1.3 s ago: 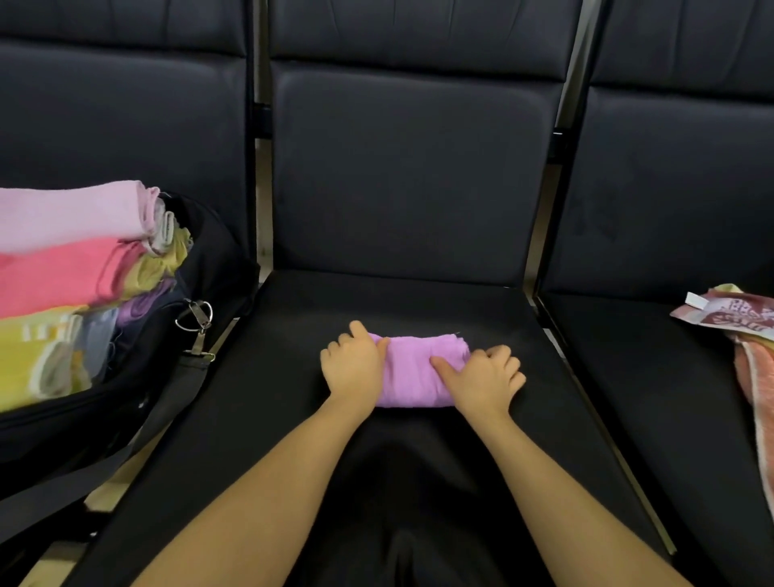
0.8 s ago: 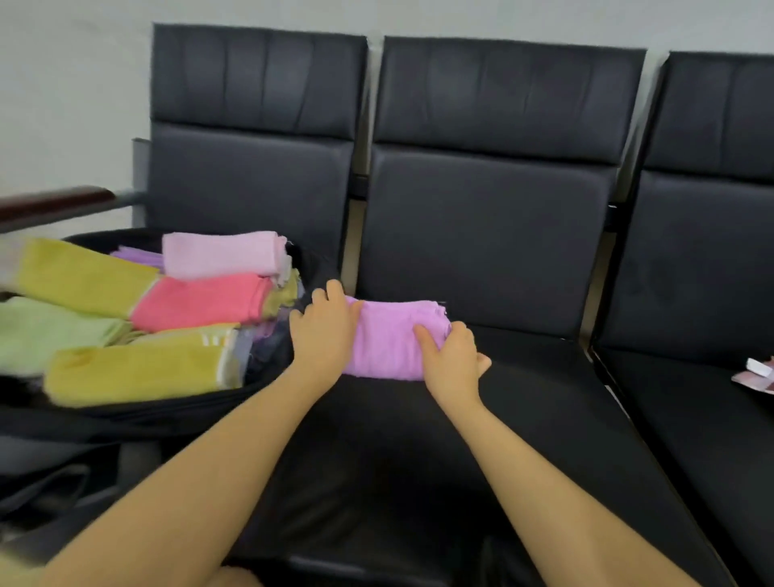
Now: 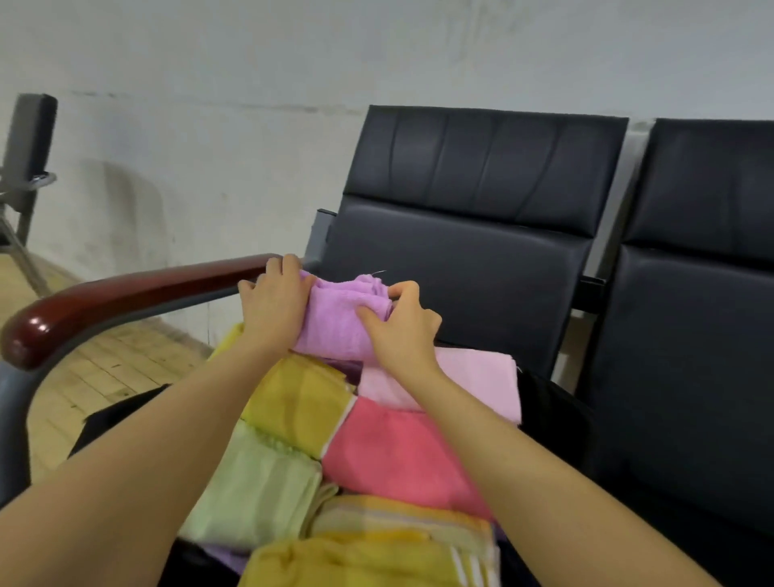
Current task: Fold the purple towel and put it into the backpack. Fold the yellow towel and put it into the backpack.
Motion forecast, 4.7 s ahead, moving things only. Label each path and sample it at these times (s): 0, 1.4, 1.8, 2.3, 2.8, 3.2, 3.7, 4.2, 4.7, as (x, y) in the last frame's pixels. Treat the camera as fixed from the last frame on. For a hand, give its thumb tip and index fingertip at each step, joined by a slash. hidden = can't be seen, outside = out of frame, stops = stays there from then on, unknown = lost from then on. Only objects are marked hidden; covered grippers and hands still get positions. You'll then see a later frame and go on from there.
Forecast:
purple towel: (339, 317) (302, 312) (308, 321) stops
left hand: (306, 273)/(291, 270) (364, 343)/(356, 317) (763, 536)/(718, 471) unknown
right hand: (367, 301)/(389, 298) (398, 363)/(394, 330) outside unknown

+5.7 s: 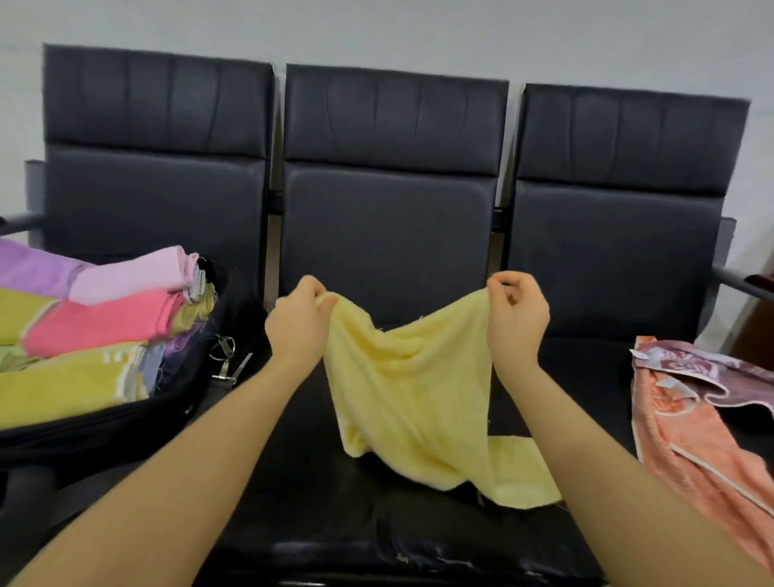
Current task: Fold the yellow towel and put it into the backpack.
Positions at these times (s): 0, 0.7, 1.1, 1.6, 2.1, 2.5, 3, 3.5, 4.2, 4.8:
pale yellow towel: (417, 393) (389, 296) (374, 320) (384, 340) (382, 315) (398, 361) (404, 239) (393, 344) (391, 386) (387, 407)
left hand: (328, 290)/(322, 293) (261, 166)/(272, 88) (243, 181)/(244, 141) (219, 197)/(230, 212) (201, 123)/(198, 130) (247, 197)/(244, 205) (278, 167)/(283, 176) (268, 288)/(270, 294) (304, 321)/(298, 326) (296, 389)/(303, 356)
right hand: (495, 280)/(494, 277) (567, 178)/(570, 123) (558, 189)/(566, 158) (560, 187)/(542, 190) (607, 130)/(586, 151) (566, 198)/(554, 215) (535, 180)/(524, 190) (524, 298)/(510, 305) (480, 334)/(477, 344) (409, 411)/(407, 385)

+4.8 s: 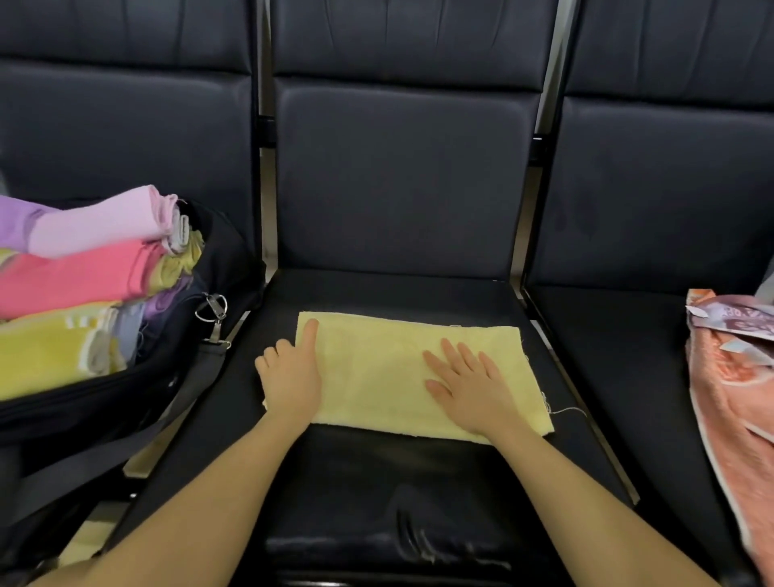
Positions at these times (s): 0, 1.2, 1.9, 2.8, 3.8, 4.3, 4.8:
pale yellow towel: (405, 375) (421, 395) (414, 376) (416, 368) (416, 360) (351, 322) (139, 257)
left hand: (300, 352)/(306, 315) (403, 404)/(399, 379) (406, 406)/(410, 385) (388, 399)/(383, 391) (383, 324)/(365, 322) (297, 284)/(276, 285) (1, 213)/outside
right hand: (429, 377)/(426, 346) (437, 401)/(431, 377) (444, 403)/(457, 399) (457, 386)/(454, 395) (434, 342)/(468, 347) (373, 303)/(393, 319) (121, 215)/(159, 234)

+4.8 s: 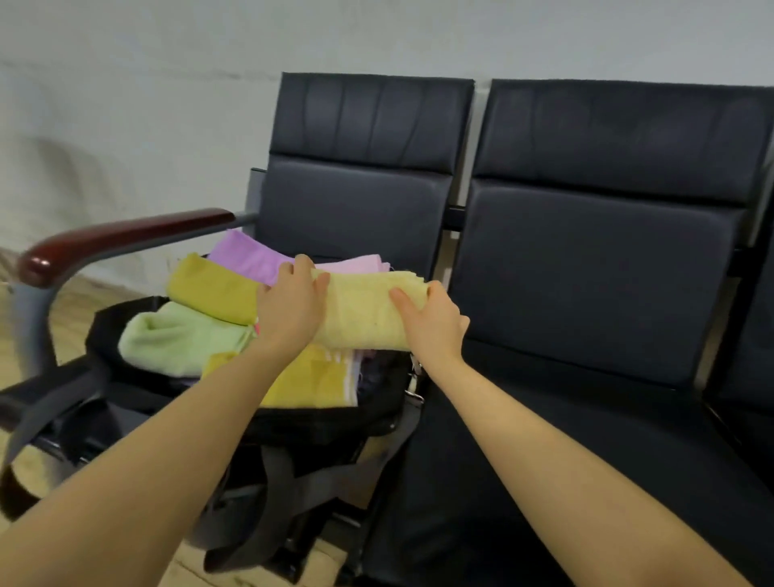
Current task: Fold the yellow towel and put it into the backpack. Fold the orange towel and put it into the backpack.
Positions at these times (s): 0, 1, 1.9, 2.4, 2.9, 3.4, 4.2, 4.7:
pale yellow towel: (363, 311) (345, 272) (330, 270) stops
left hand: (319, 272)/(306, 270) (335, 263)/(331, 262) (408, 276)/(411, 266) outside outside outside (595, 460)/(573, 467) (575, 448)/(558, 450)
right hand: (397, 285)/(414, 302) (357, 272)/(362, 257) (439, 295)/(434, 275) outside outside outside (671, 530)/(679, 545) (666, 554)/(680, 580)

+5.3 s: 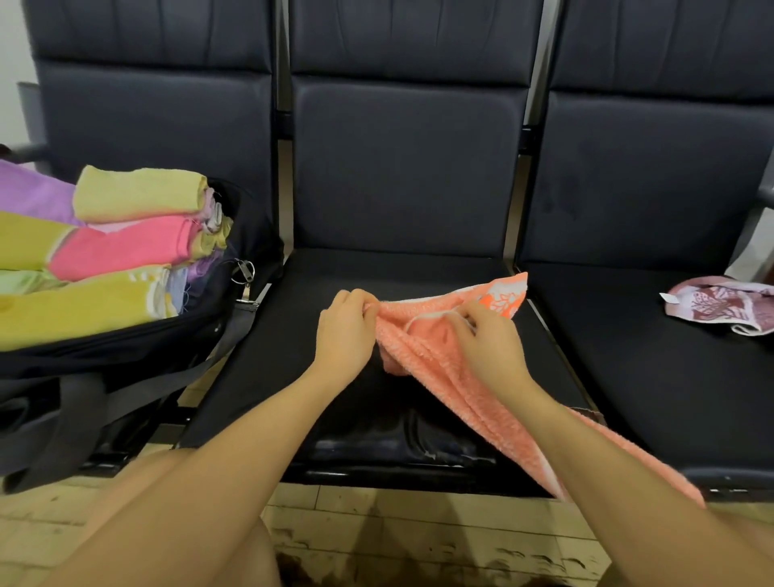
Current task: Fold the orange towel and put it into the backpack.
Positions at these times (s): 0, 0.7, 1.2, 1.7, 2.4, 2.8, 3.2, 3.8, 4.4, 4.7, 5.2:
orange towel: (460, 369) (415, 230) (426, 178) (429, 237) (427, 229) (422, 270) (425, 148) (411, 286) (413, 290) (406, 300) (406, 336)
left hand: (372, 302)/(377, 304) (285, 22)/(291, 6) (265, 44)/outside (237, 87)/(248, 81) (247, 89)/(245, 86) (278, 157)/(283, 158) (289, 88)/(292, 90) (282, 254)/(287, 256) (332, 236)/(324, 237) (358, 296)/(343, 272) (320, 326)/(322, 298)
right hand: (451, 313)/(455, 331) (608, 27)/(616, 13) (659, 39)/(629, 26) (621, 84)/(606, 73) (628, 87)/(609, 99) (585, 134)/(570, 153) (568, 80)/(553, 92) (534, 245)/(522, 252) (503, 250)/(501, 254) (437, 289)/(437, 267) (434, 333)/(434, 313)

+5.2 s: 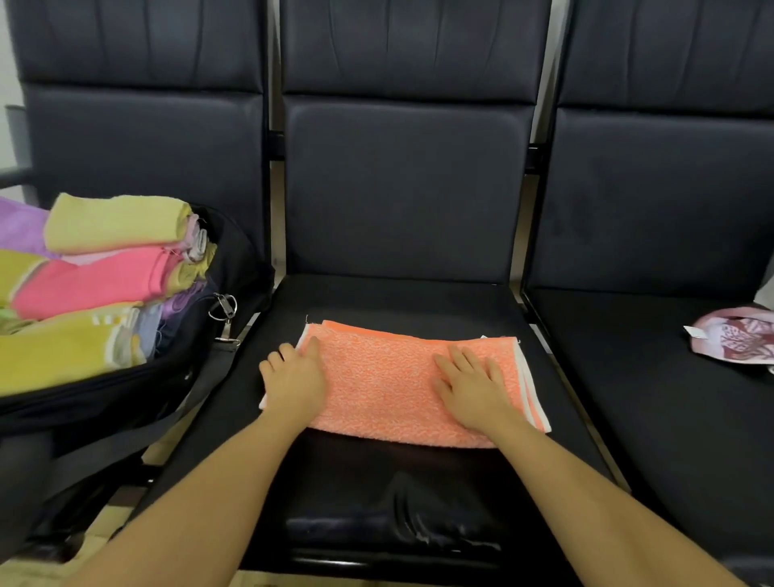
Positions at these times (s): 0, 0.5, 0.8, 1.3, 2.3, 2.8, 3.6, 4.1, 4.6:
orange towel: (399, 385) (379, 388) (395, 393) (433, 395) (407, 370) (405, 361) (403, 353) (403, 361) (392, 370)
left hand: (308, 366)/(311, 333) (312, 327)/(314, 289) (382, 309)/(381, 282) (431, 354)/(439, 337) (397, 410)/(387, 394) (381, 389)/(365, 380) (356, 321)/(346, 315) (383, 355)/(351, 344) (367, 344)/(338, 328)
right hand: (433, 374)/(434, 349) (383, 401)/(379, 370) (419, 365)/(413, 351) (466, 368)/(458, 352) (420, 424)/(413, 402) (422, 374)/(419, 370) (437, 326)/(449, 332) (413, 349)/(456, 367) (413, 356)/(450, 357)

